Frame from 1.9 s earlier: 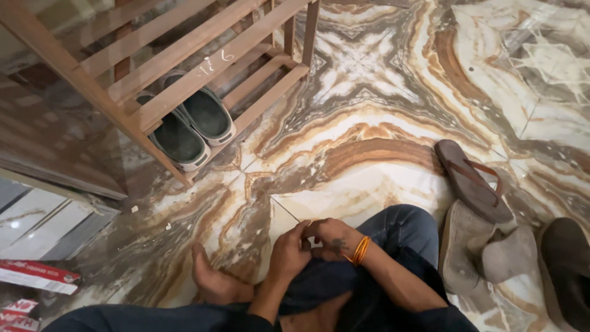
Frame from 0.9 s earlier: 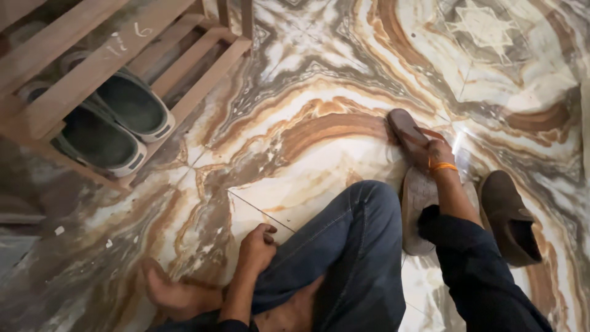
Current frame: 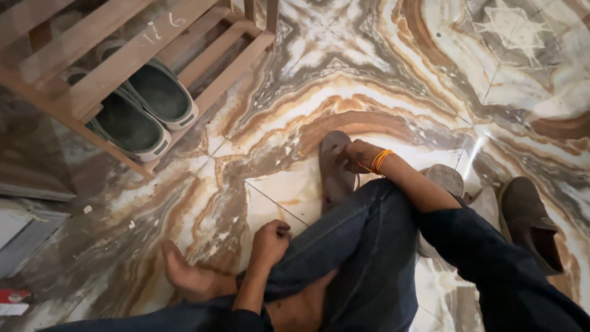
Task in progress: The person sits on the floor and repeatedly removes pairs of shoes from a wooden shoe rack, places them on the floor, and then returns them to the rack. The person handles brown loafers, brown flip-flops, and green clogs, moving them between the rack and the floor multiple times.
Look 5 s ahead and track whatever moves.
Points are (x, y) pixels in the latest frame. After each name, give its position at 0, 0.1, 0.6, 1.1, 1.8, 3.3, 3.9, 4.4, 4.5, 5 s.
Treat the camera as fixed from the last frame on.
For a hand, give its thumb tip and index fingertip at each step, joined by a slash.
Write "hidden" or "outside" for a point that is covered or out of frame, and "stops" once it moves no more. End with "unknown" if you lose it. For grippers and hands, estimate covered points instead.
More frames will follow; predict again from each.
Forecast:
brown flip-flop: (336, 169) (335, 169) (329, 168) (293, 179) (291, 184) (288, 168) (287, 168) (288, 167) stops
left hand: (289, 234)/(287, 228) (288, 234)/(287, 228) (287, 233)/(284, 227) (283, 228)/(281, 224) (280, 228)/(278, 226) (280, 227)/(278, 225) (278, 226)/(277, 224) (287, 231)/(283, 234) (288, 232)/(282, 235) (285, 229)/(273, 238)
right hand: (347, 170)/(336, 164) (344, 170)/(331, 164) (343, 163)/(345, 155) (305, 168)/(306, 163) (306, 175)/(316, 180) (304, 163)/(307, 156) (304, 167)/(312, 159) (304, 172)/(316, 170) (306, 171)/(316, 170) (310, 171)/(316, 160)

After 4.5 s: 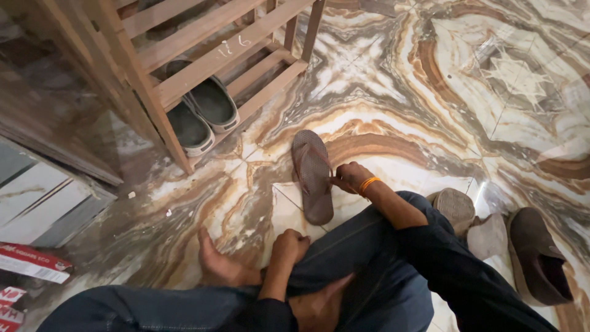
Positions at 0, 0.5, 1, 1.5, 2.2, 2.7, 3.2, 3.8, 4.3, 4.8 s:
brown flip-flop: (487, 236) (487, 236) (487, 236) (487, 236) (487, 236) (487, 236) (490, 230) (403, 144) (255, 208) (254, 210)
left hand: (309, 237)/(302, 241) (306, 234)/(294, 242) (306, 234)/(298, 243) (300, 237)/(296, 239) (248, 229)/(242, 228) (250, 236)/(243, 231) (253, 233)/(246, 229) (275, 200)/(270, 193) (260, 201)/(242, 193) (244, 220)/(235, 208)
right hand: (330, 181)/(339, 182) (332, 182)/(338, 174) (351, 154)/(351, 147) (488, 198)/(497, 196) (564, 262)/outside (512, 225)/(522, 254) (505, 233)/(494, 241) (418, 145)/(418, 137) (277, 207)/(271, 202) (329, 187)/(336, 174)

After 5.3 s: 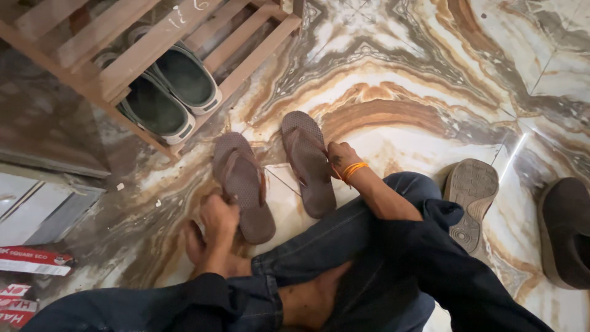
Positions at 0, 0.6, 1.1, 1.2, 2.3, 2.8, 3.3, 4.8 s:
brown flip-flop: (243, 187) (265, 190) (259, 185) (261, 185) (267, 185) (266, 184) (266, 185) (263, 180)
left hand: (235, 198)/(226, 195) (255, 202)/(249, 199) (247, 197)/(241, 185) (249, 197)/(242, 184) (258, 198)/(251, 193) (259, 199)/(252, 196) (252, 194)/(241, 178) (251, 193)/(243, 183)
right hand: (328, 166)/(332, 155) (320, 172)/(321, 165) (323, 168)/(322, 162) (323, 169)/(321, 162) (318, 175)/(330, 179) (318, 177)/(327, 180) (322, 169)/(324, 168) (326, 177)/(331, 176)

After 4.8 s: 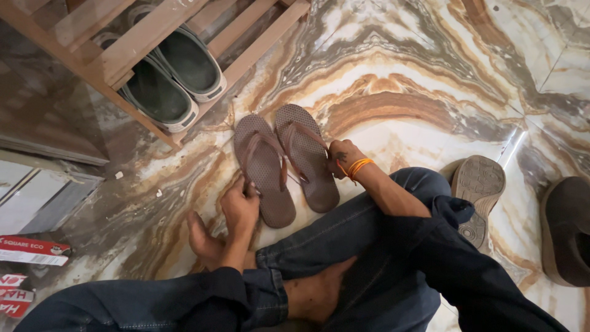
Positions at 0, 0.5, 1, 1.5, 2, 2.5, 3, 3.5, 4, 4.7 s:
brown flip-flop: (307, 158) (304, 158) (300, 159) (297, 161) (301, 159) (304, 152) (314, 146) (328, 139) (322, 138) (324, 132)
brown flip-flop: (265, 171) (264, 170) (260, 170) (257, 173) (259, 172) (265, 166) (282, 165) (297, 161) stops
left hand: (252, 183)/(244, 173) (262, 190)/(256, 187) (264, 192)/(249, 178) (258, 189)/(251, 183) (261, 186)/(256, 186) (271, 187)/(260, 171) (263, 183)/(259, 183) (269, 189)/(263, 192) (273, 197)/(266, 187) (270, 199)/(264, 189)
right hand: (329, 167)/(334, 166) (333, 171)/(334, 165) (320, 168)/(328, 168) (327, 174)/(330, 168) (327, 170)/(332, 159) (327, 141)/(334, 137) (299, 153)/(305, 151) (319, 148)/(327, 147) (317, 144)/(325, 144) (325, 150)/(328, 146)

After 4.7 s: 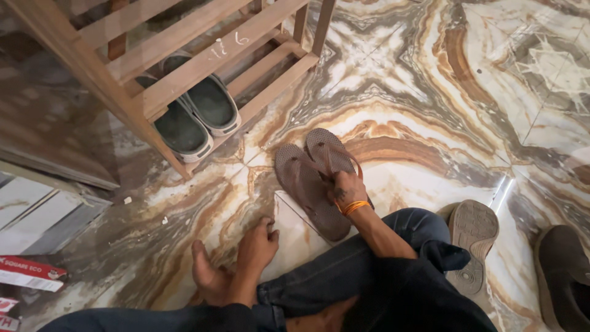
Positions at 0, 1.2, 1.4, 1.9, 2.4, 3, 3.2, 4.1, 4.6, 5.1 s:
brown flip-flop: (336, 171) (324, 144) (318, 126) (285, 42) (288, 52) (292, 60) stops
brown flip-flop: (311, 192) (306, 171) (301, 154) (270, 78) (260, 72) stops
brown loafer: (470, 245) (470, 245) (470, 245) (470, 245) (470, 245) (470, 245) (470, 245) (470, 239) (416, 170) (358, 152)
left hand: (277, 232)/(271, 222) (298, 242)/(280, 265) (298, 243)/(280, 266) (300, 249)/(282, 260) (298, 247)/(280, 257) (299, 245)/(282, 263) (299, 239)/(284, 260) (295, 234)/(285, 256) stops
right hand: (331, 188)/(333, 184) (329, 164)/(331, 160) (325, 145)/(329, 139) (286, 61)/(291, 59) (283, 86)/(282, 69) (322, 219)/(325, 219) (341, 198)/(342, 198) (494, 242)/(476, 241) (432, 164)/(424, 157) (351, 164)/(342, 153)

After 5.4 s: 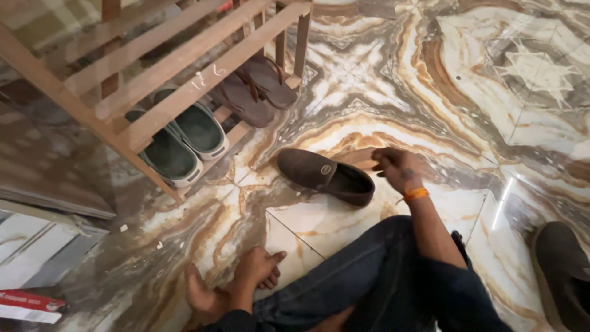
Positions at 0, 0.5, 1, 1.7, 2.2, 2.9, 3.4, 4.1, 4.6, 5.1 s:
brown loafer: (325, 176) (325, 176) (325, 176) (325, 176) (325, 176) (321, 176) (317, 179) (303, 190) stops
brown loafer: (562, 276) (576, 271) (548, 272) (247, 183) (252, 228) (258, 219) (264, 209) (269, 202) stops
left hand: (285, 252)/(275, 276) (285, 252)/(277, 276) (283, 252)/(276, 273) (291, 257)/(283, 266) (273, 249)/(277, 258) (283, 242)/(260, 244) (287, 244)/(258, 232) (271, 233)/(248, 218) (289, 241)/(260, 237) (289, 245)/(261, 233)
right hand: (379, 158)/(374, 154) (552, 257)/(588, 265) (528, 256)/(542, 265) (303, 191)/(296, 185) (291, 217)/(289, 214) (347, 197)/(352, 193) (339, 212)/(346, 212) (320, 224)/(330, 233) (319, 223)/(327, 226) (314, 228)/(319, 220)

